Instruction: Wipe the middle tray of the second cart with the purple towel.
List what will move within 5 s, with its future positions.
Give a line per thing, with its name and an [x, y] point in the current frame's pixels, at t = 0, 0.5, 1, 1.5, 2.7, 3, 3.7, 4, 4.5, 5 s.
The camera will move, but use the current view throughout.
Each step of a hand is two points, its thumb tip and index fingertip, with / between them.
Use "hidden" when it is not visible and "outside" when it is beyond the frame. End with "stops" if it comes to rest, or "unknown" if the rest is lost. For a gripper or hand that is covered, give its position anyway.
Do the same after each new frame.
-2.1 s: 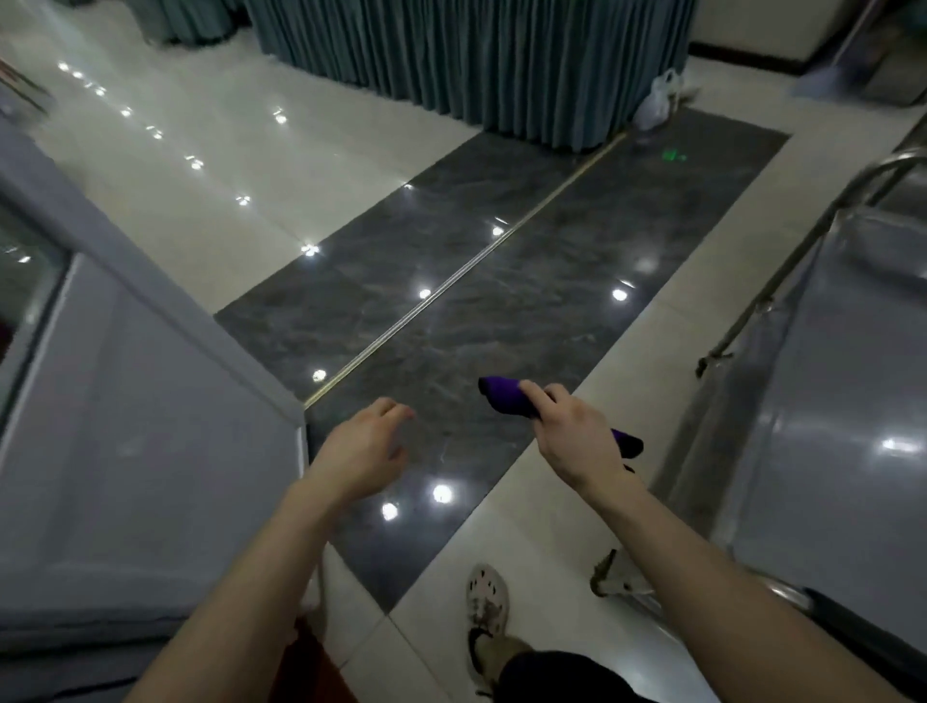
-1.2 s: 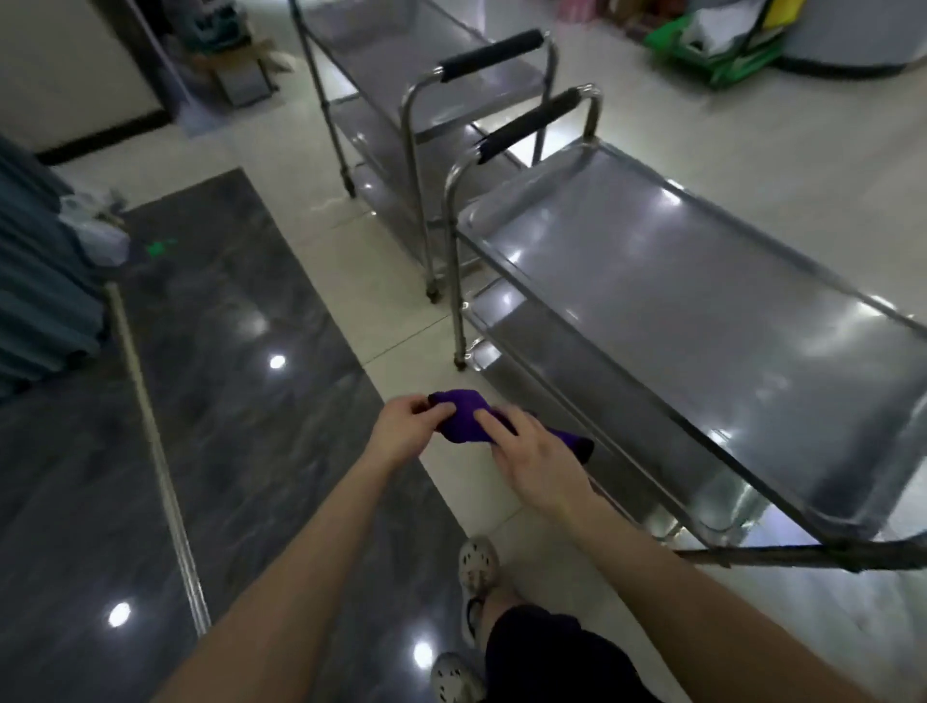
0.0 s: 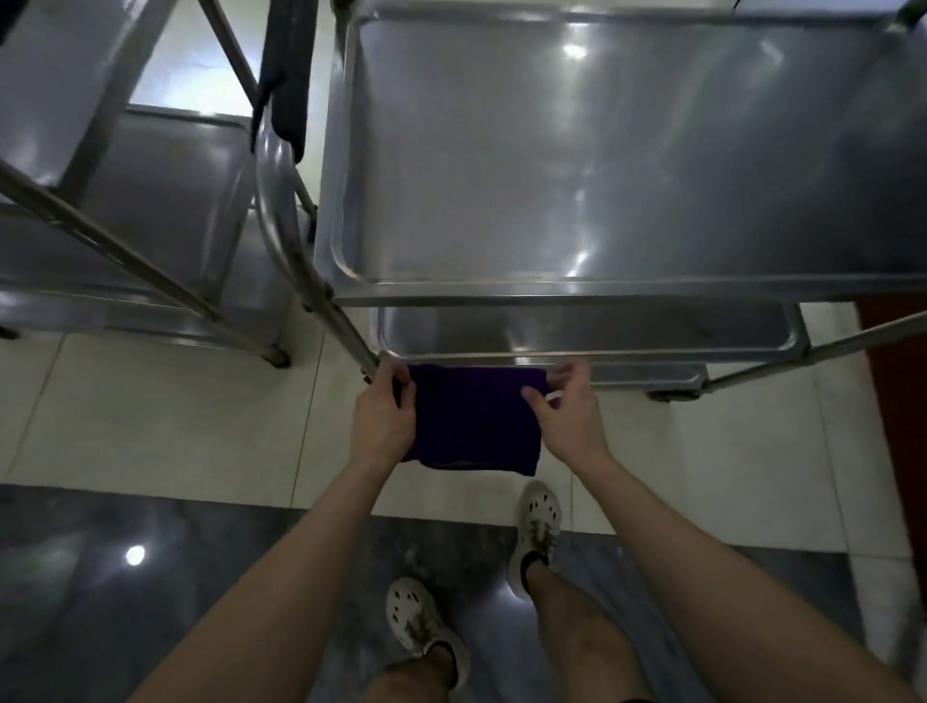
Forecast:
purple towel: [474, 417] [453, 348] [441, 341] [409, 312] [414, 278] [475, 227] [492, 247] [487, 251] [429, 259] [466, 265]
left hand: [405, 382]/[406, 379] [403, 359]/[390, 370] [344, 298]/[343, 322] [317, 260]/[317, 283] [321, 255]/[319, 280] [325, 252]/[320, 273] [328, 250]/[331, 271] [331, 253]/[337, 270] [334, 253]/[338, 270] [343, 256]/[345, 273]
right hand: [526, 386]/[551, 367] [456, 360]/[468, 333] [409, 350]/[416, 313] [395, 332]/[388, 300] [400, 293]/[385, 273] [433, 231]/[444, 205] [452, 246]/[472, 222] [451, 254]/[470, 228] [388, 282]/[396, 247] [432, 269]/[441, 244]

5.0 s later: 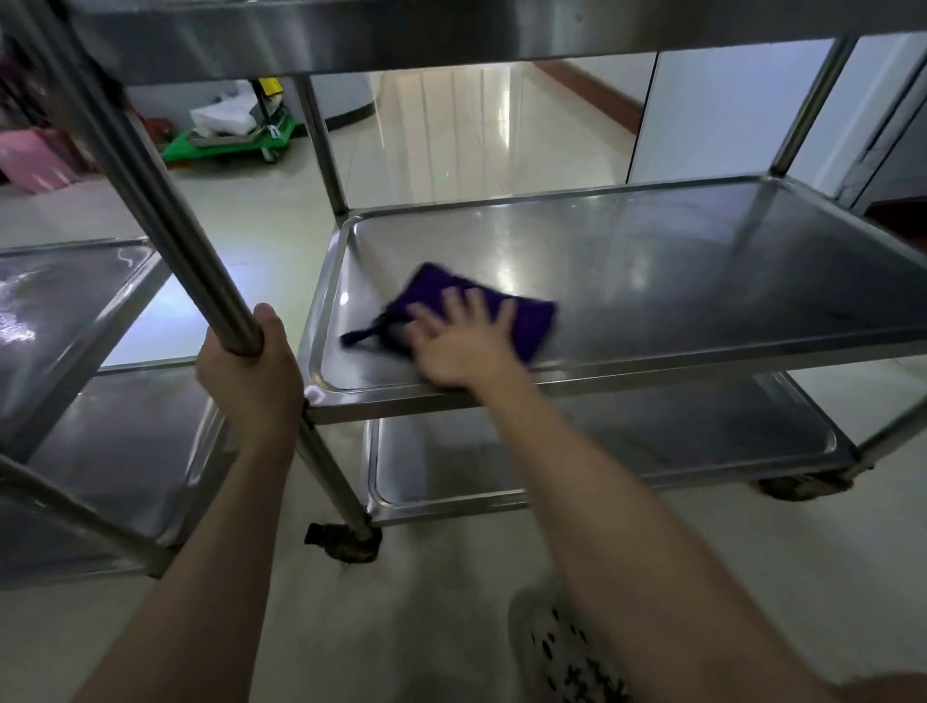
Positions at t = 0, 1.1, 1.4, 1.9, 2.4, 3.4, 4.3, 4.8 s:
purple towel: [465, 319] [406, 338] [570, 322] [569, 334] [681, 261] [748, 265] [652, 285] [765, 263]
left hand: [257, 307]/[269, 348] [269, 303]/[276, 339] [299, 319]/[260, 322] [479, 304]/[459, 296] [493, 304]/[472, 304] [637, 294]/[611, 286] [556, 302]/[533, 289] [549, 308]/[533, 295]
right hand: [414, 328]/[421, 302] [369, 362]/[362, 331] [524, 331]/[535, 302] [512, 352]/[497, 318] [619, 254]/[629, 232] [690, 257]/[696, 232] [616, 295]/[599, 273] [725, 262]/[720, 237]

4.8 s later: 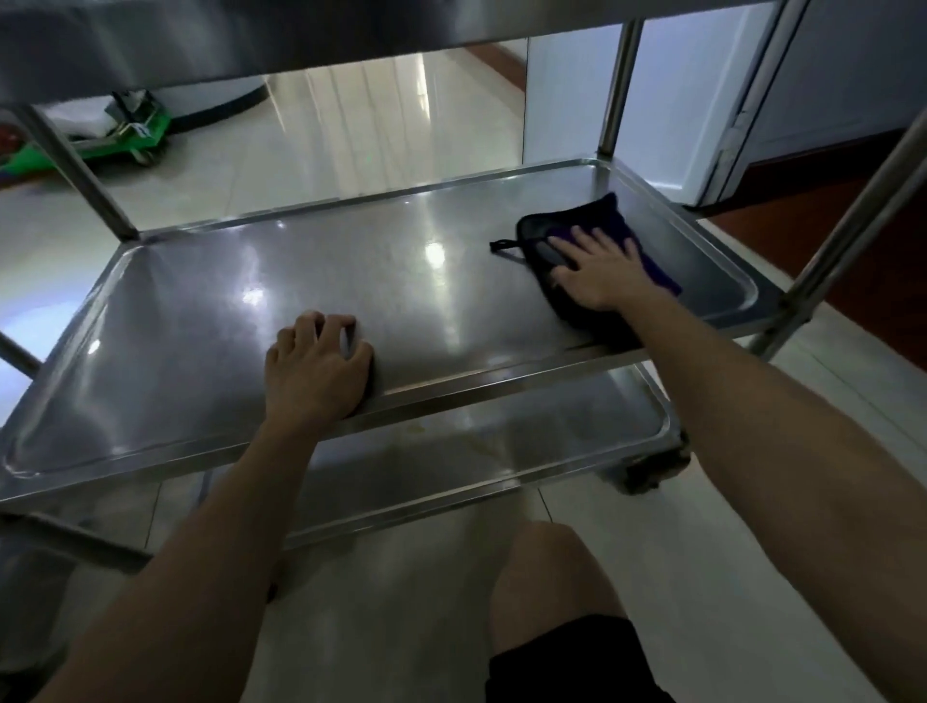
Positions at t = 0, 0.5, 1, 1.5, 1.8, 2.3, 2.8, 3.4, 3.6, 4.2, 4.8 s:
purple towel: [595, 264] [455, 288] [534, 299] [650, 264] [603, 227] [550, 237] [483, 302] [647, 232] [545, 216] [471, 309] [415, 320]
left hand: [360, 345]/[351, 328] [358, 344]/[349, 324] [363, 345]/[356, 329] [366, 344]/[353, 327] [371, 338]/[357, 321] [372, 338]/[358, 320] [382, 337]/[370, 321] [381, 341]/[366, 323] [381, 337]/[367, 320] [363, 324]/[350, 315] [333, 312]/[309, 290]
right hand: [554, 268]/[553, 238] [421, 308]/[419, 273] [488, 320]/[488, 279] [607, 276]/[608, 243] [560, 231]/[566, 210] [516, 248]/[518, 221] [449, 326]/[438, 289] [607, 230]/[608, 210] [507, 222]/[508, 201] [512, 257]/[506, 229] [431, 274]/[430, 255]

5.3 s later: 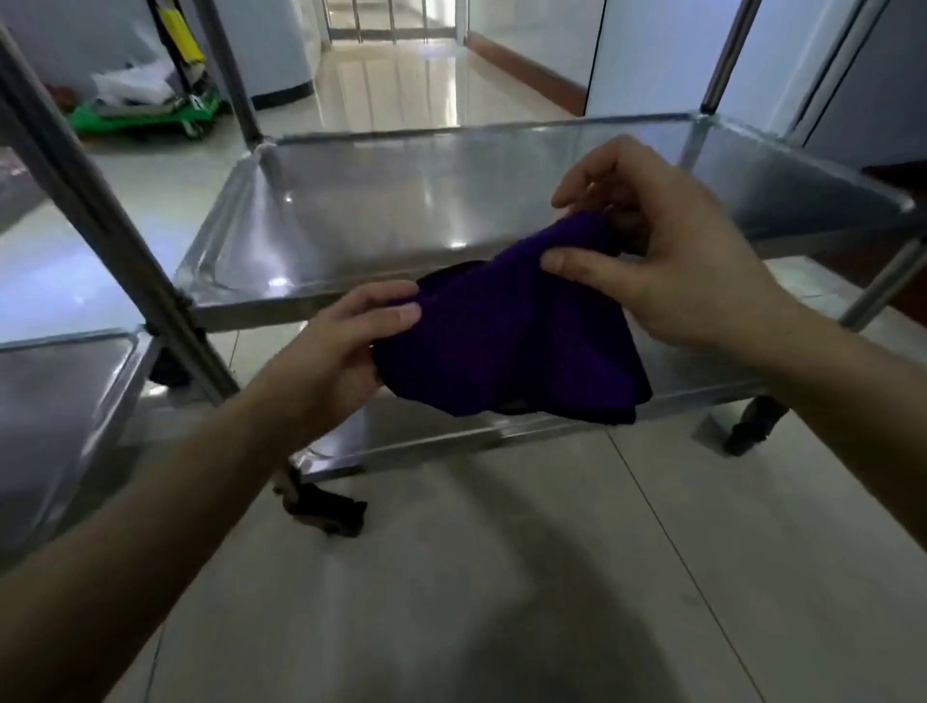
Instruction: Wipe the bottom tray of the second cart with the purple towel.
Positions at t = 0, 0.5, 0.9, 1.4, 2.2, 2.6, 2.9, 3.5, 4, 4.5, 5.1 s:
purple towel: [514, 330] [440, 488] [420, 466] [400, 427] [402, 423] [377, 431] [334, 379] [406, 390] [418, 389] [406, 390] [386, 389]
left hand: [412, 312]/[422, 293] [374, 523]/[396, 446] [367, 433]/[364, 432] [334, 461]/[309, 487] [267, 389]/[260, 402] [219, 411]/[211, 425] [213, 413]/[200, 427] [219, 411]/[211, 432] [293, 475]/[272, 472] [319, 473]/[290, 447] [222, 405]/[219, 436]
right hand: [544, 257]/[559, 203] [473, 444]/[476, 403] [468, 431]/[475, 400] [400, 443]/[405, 407] [369, 435]/[382, 400] [336, 445]/[350, 406] [293, 391]/[310, 358] [379, 418]/[379, 382] [360, 387]/[412, 364] [369, 378]/[404, 356] [344, 397]/[369, 358]

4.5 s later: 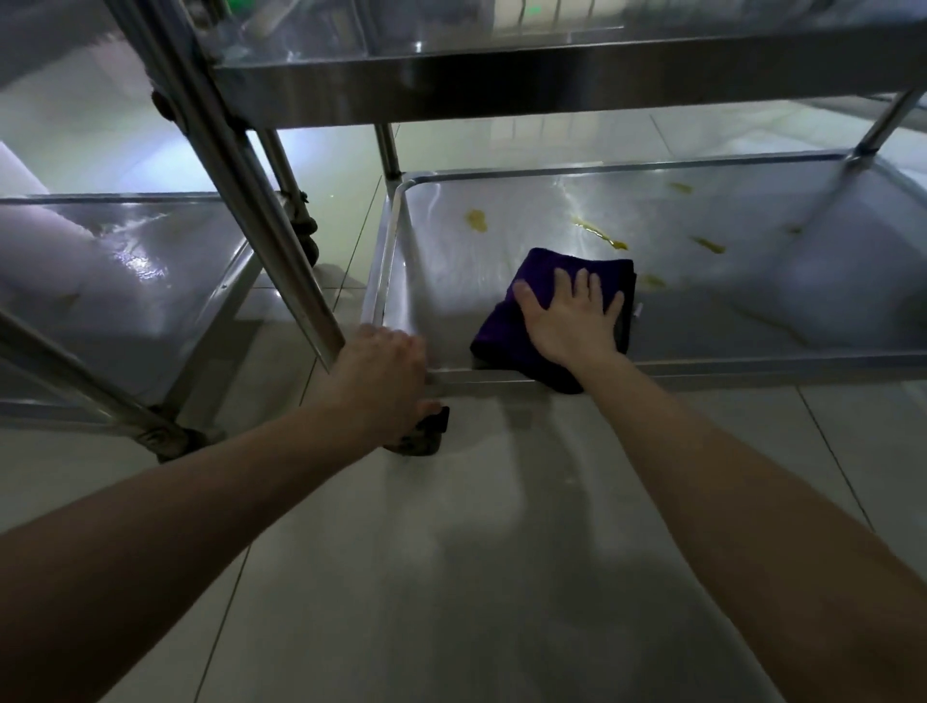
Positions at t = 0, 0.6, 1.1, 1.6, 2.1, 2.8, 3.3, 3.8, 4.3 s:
purple towel: [559, 313] [534, 307] [425, 326] [589, 324] [573, 327] [734, 312] [616, 310] [706, 339] [744, 338]
left hand: [443, 391]/[413, 352] [348, 280]/[341, 316] [324, 294]/[324, 310] [359, 328]/[328, 361] [494, 398]/[476, 316] [484, 396]/[475, 303] [479, 393]/[468, 299] [530, 398]/[482, 316] [657, 394]/[614, 305]
right hand: [517, 288]/[559, 271] [480, 307]/[513, 266] [376, 345]/[380, 296] [545, 331]/[551, 289] [516, 332]/[527, 284] [681, 305]/[691, 270] [580, 311]/[575, 273] [656, 331]/[667, 291] [711, 334]/[699, 293]

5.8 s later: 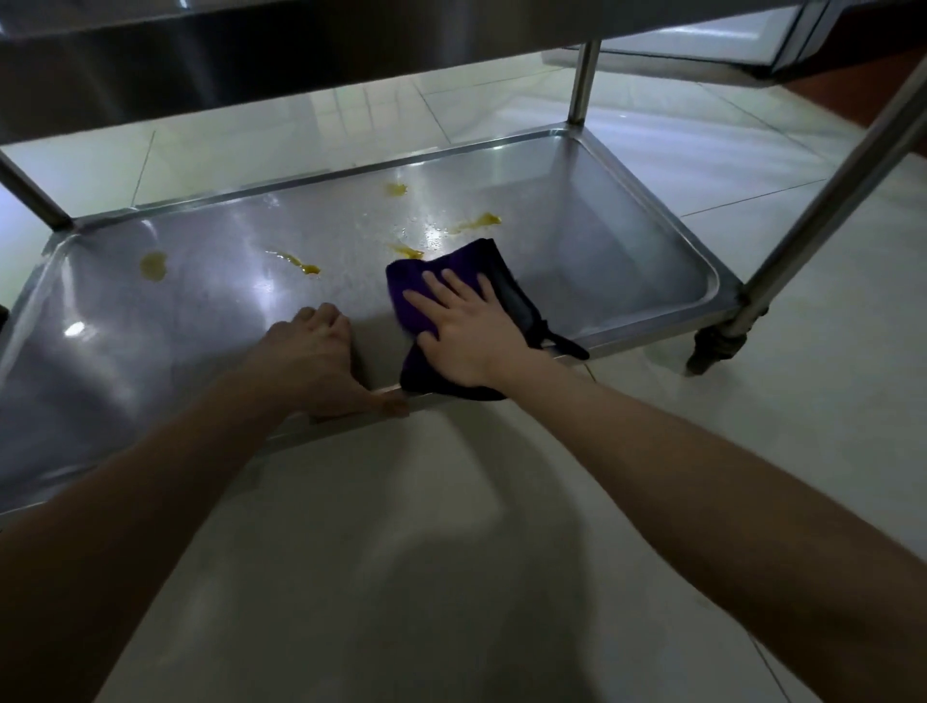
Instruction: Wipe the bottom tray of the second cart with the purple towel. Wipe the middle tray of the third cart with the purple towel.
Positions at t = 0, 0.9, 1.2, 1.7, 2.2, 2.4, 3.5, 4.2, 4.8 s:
purple towel: [461, 316] [494, 306] [676, 258] [493, 308] [376, 332] [370, 338] [183, 374] [235, 414] [157, 524]
left hand: [425, 405]/[358, 331] [436, 407]/[394, 314] [438, 404]/[397, 314] [396, 423]/[355, 322] [305, 448]/[289, 361] [266, 454]/[245, 360] [117, 479]/[30, 376] [15, 503]/[1, 380] outside/[29, 445]
right hand: [420, 332]/[409, 291] [473, 322]/[447, 289] [643, 249]/[639, 218] [477, 316]/[454, 277] [342, 350]/[323, 313] [331, 360]/[317, 315] [142, 402]/[117, 370] [149, 370]/[164, 367] [136, 443]/[115, 434]

